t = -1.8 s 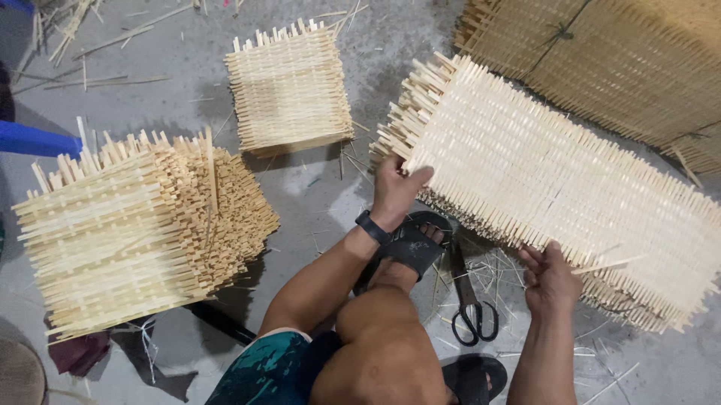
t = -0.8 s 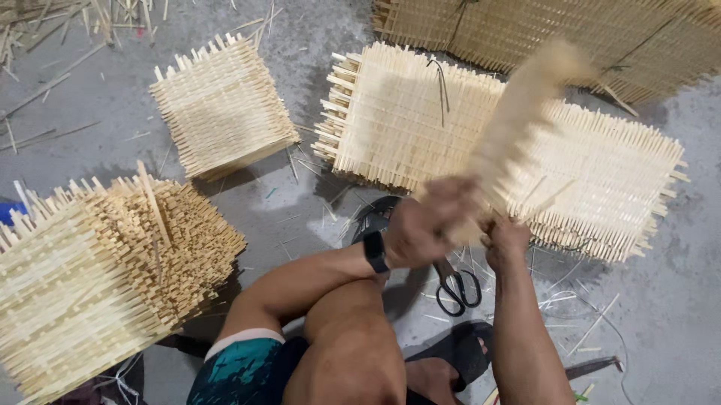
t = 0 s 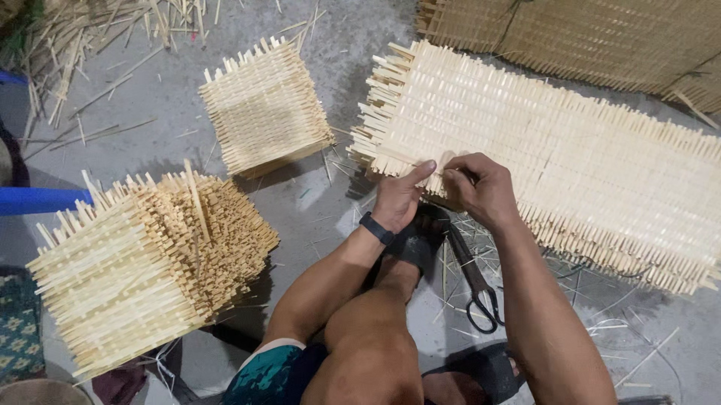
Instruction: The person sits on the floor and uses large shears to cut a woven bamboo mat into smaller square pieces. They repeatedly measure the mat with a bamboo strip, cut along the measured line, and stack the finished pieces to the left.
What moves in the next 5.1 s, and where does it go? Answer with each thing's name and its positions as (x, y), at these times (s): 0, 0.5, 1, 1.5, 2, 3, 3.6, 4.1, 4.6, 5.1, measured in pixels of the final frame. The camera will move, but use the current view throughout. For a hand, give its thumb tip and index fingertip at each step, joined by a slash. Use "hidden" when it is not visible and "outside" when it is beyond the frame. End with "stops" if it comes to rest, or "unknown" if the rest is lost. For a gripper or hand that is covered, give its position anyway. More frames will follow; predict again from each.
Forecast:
large black shears: (473, 281) (475, 276) (474, 308) (478, 266) (471, 246) (468, 231) (474, 216) (476, 204) (477, 197) (510, 216)
long woven bamboo mat: (541, 158) (548, 160) (527, 155) (522, 156) (527, 165) (518, 170) (519, 176) (526, 178) stops
bamboo measuring strip: (408, 159) (399, 162) (427, 175) (431, 176) (434, 185) (419, 187) stops
left hand: (429, 169)/(425, 155) (425, 165)/(423, 165) (417, 165)/(417, 161) (417, 168)/(412, 160) (425, 172)/(424, 168) (445, 193)/(444, 191) (447, 194)/(450, 193) (453, 198)/(453, 196) (454, 196)/(457, 195) (451, 194)/(451, 192)
right hand: (449, 172)/(451, 168) (482, 267)/(493, 266) (469, 347)/(481, 345) (459, 278)/(440, 290) (447, 260)/(441, 266) (450, 244)/(443, 255) (455, 234)/(446, 246) (456, 236)/(454, 236) (455, 226)/(453, 229) (501, 230)/(486, 259)

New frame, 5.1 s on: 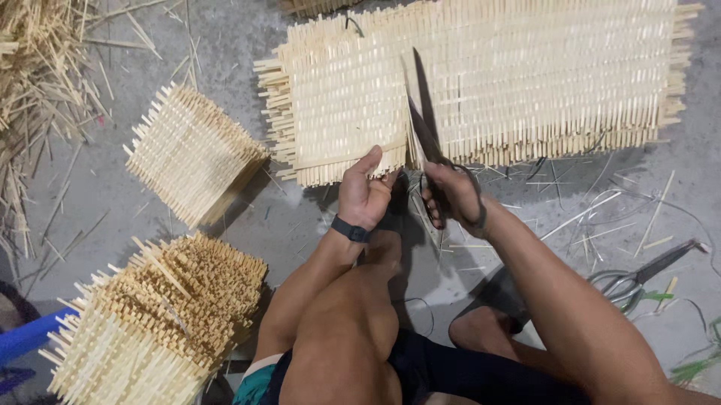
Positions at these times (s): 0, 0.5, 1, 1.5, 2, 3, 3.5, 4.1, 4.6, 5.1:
large black shears: (430, 146) (407, 119) (414, 103) (403, 109) (349, 133) (339, 113) stops
long woven bamboo mat: (475, 85) (474, 84) (486, 82) (538, 75) (538, 75) (538, 75) (538, 75) (538, 75) (538, 75) (527, 84)
bamboo measuring strip: (347, 159) (341, 164) (342, 161) (314, 160) (234, 163) (448, 114) (443, 129) (438, 136) (443, 110) (445, 113)
square woven bamboo piece: hidden hidden hidden (315, 97) (193, 71) (145, 148) (167, 145) (177, 134) stops
left hand: (375, 150)/(378, 147) (371, 155)/(377, 150) (372, 153)/(378, 148) (348, 157)/(353, 151) (277, 168)/(258, 160) (147, 176)/(148, 178) (174, 177)/(166, 188) (183, 161)/(157, 174) (402, 123)/(377, 93) (422, 128)/(397, 96)
right hand: (427, 164)/(429, 196) (403, 151)/(408, 163) (404, 126)/(405, 153) (398, 146)/(399, 155) (359, 150)/(374, 134) (452, 164)/(454, 161) (454, 173)/(456, 171) (458, 172)/(460, 167) (499, 108)/(495, 103) (497, 108)/(489, 105)

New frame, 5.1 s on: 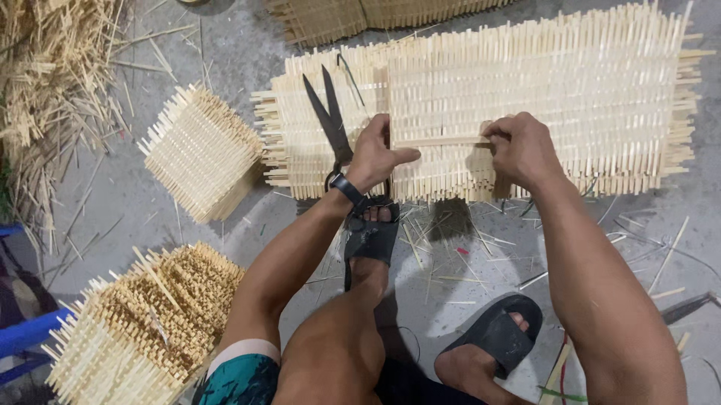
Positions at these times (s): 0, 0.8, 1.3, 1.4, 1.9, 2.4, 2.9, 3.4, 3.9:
large black shears: (338, 137) (322, 115) (424, 267) (420, 272) (406, 239) (415, 271) (373, 217) (375, 211) (385, 223)
long woven bamboo mat: (541, 110) (566, 122) (395, 115) (396, 108) (382, 112) (348, 103) (366, 118) (367, 115) (423, 107)
bamboo measuring strip: (442, 142) (556, 132) (332, 141) (335, 137) (331, 141) (298, 144) (311, 152) (313, 148) (315, 146)
left hand: (417, 156)/(396, 121) (456, 126)/(446, 46) (286, 145)/(279, 103) (290, 144)/(283, 102) (278, 151)/(271, 107) (251, 156)/(242, 108) (264, 162)/(261, 131) (268, 159)/(262, 128) (257, 155)/(260, 119)
right hand: (494, 140)/(486, 137) (342, 202)/(347, 180) (421, 291)/(434, 289) (415, 295)/(422, 288) (392, 257)/(397, 254) (410, 300)/(415, 281) (367, 247)/(373, 241) (373, 241)/(382, 251) (380, 251)/(387, 257)

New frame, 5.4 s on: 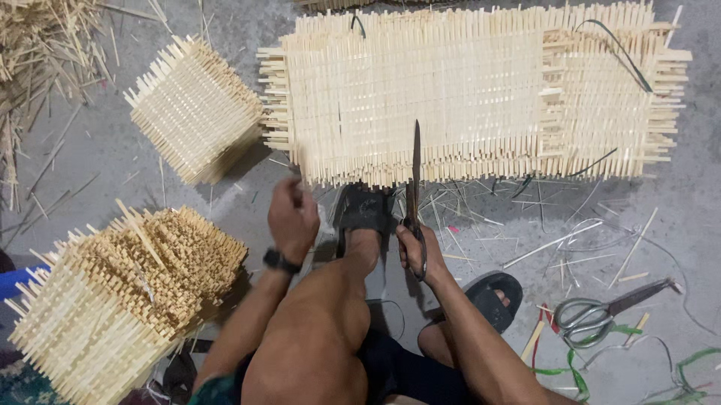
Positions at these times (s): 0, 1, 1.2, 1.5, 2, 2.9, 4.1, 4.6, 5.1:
large black shears: (415, 202) (413, 211) (412, 212) (416, 205) (413, 200) (411, 195) (417, 173) (422, 162) (424, 170)
left hand: (306, 193)/(298, 178) (383, 148)/(389, 148) (384, 147)/(389, 147) (383, 151)/(389, 148) (384, 153)/(389, 150) (382, 159)/(387, 155) (389, 164)/(395, 163) (391, 166)/(396, 165) (398, 228)/(387, 207)
right hand: (399, 227)/(403, 241) (395, 238)/(396, 233) (395, 240)/(396, 234) (399, 230)/(399, 226) (401, 226)/(405, 226) (403, 219)/(409, 232) (405, 207)/(407, 213) (410, 198)/(412, 202) (409, 199)/(411, 208)

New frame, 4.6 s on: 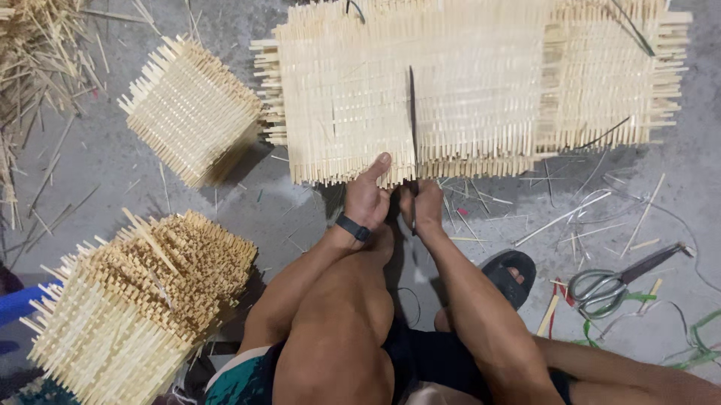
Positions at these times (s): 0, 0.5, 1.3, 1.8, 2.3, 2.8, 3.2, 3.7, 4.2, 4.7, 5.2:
large black shears: (415, 152) (418, 160) (418, 157) (411, 154) (430, 159) (412, 132) (412, 132) (410, 116) (367, 123) stops
long woven bamboo mat: (417, 97) (415, 103) (412, 108) (411, 106) (410, 107) (408, 105) (411, 105) (477, 106) stops
square woven bamboo piece: hidden hidden hidden hidden hidden hidden hidden (345, 118) (304, 49) (509, 89) (471, 105)
left hand: (383, 158)/(389, 156) (395, 219)/(382, 198) (379, 160)/(390, 136) (378, 163)/(388, 137) (377, 163)/(387, 137) (377, 167)/(387, 139) (376, 166)/(385, 139) (369, 167)/(381, 140) (310, 142)/(301, 118) (466, 220)/(489, 175) (423, 126)/(404, 112)
right hand: (405, 188)/(408, 193) (404, 189)/(407, 199) (411, 176)/(408, 202) (403, 183)/(409, 194) (426, 177)/(424, 210) (407, 159)/(409, 176) (410, 154)/(410, 178) (401, 148)/(407, 157) (343, 173)/(383, 150) (538, 133)/(547, 129) (513, 109)/(517, 102)

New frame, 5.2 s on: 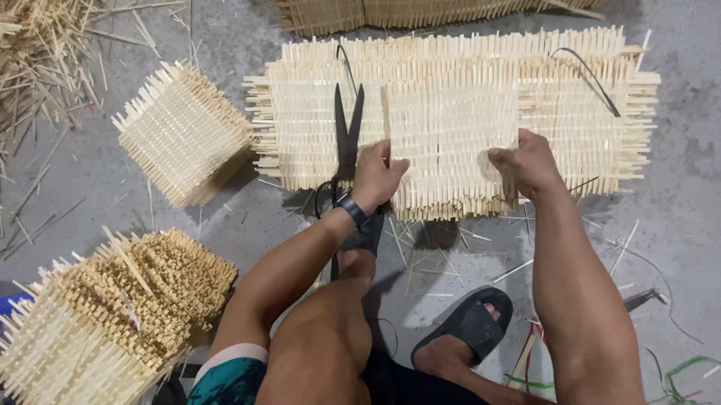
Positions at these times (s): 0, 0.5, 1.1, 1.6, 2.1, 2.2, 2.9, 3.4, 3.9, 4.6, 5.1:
large black shears: (346, 155) (346, 155) (346, 155) (346, 155) (346, 155) (346, 155) (346, 155) (346, 155) (346, 155) (344, 165) (420, 223)
long woven bamboo mat: (464, 209) (466, 156) (439, 121) (426, 153) (427, 162) (425, 165) (417, 180) (317, 122) (172, 131) hidden hidden
square woven bamboo piece: (453, 146) (460, 141) (422, 111) (415, 168) (419, 178) (417, 180) (358, 153) (303, 127) (154, 137) (184, 138) (184, 138)
left hand: (406, 163)/(389, 148) (411, 166)/(409, 143) (374, 157)/(373, 124) (360, 175)/(351, 150) (372, 182)/(357, 153) (367, 191)/(341, 145) (339, 212)/(340, 200) (251, 202)/(254, 181) (178, 165)/(188, 161) (273, 180)/(266, 182) (308, 253)/(280, 246)
right hand: (492, 154)/(496, 147) (489, 153)/(522, 135) (465, 197)/(467, 183) (451, 215)/(454, 189) (437, 220)/(440, 201) (437, 222)/(439, 201) (476, 194)/(449, 164) (499, 191)/(440, 177) (452, 184)/(418, 179) (338, 214)/(369, 191) (439, 256)/(451, 242)

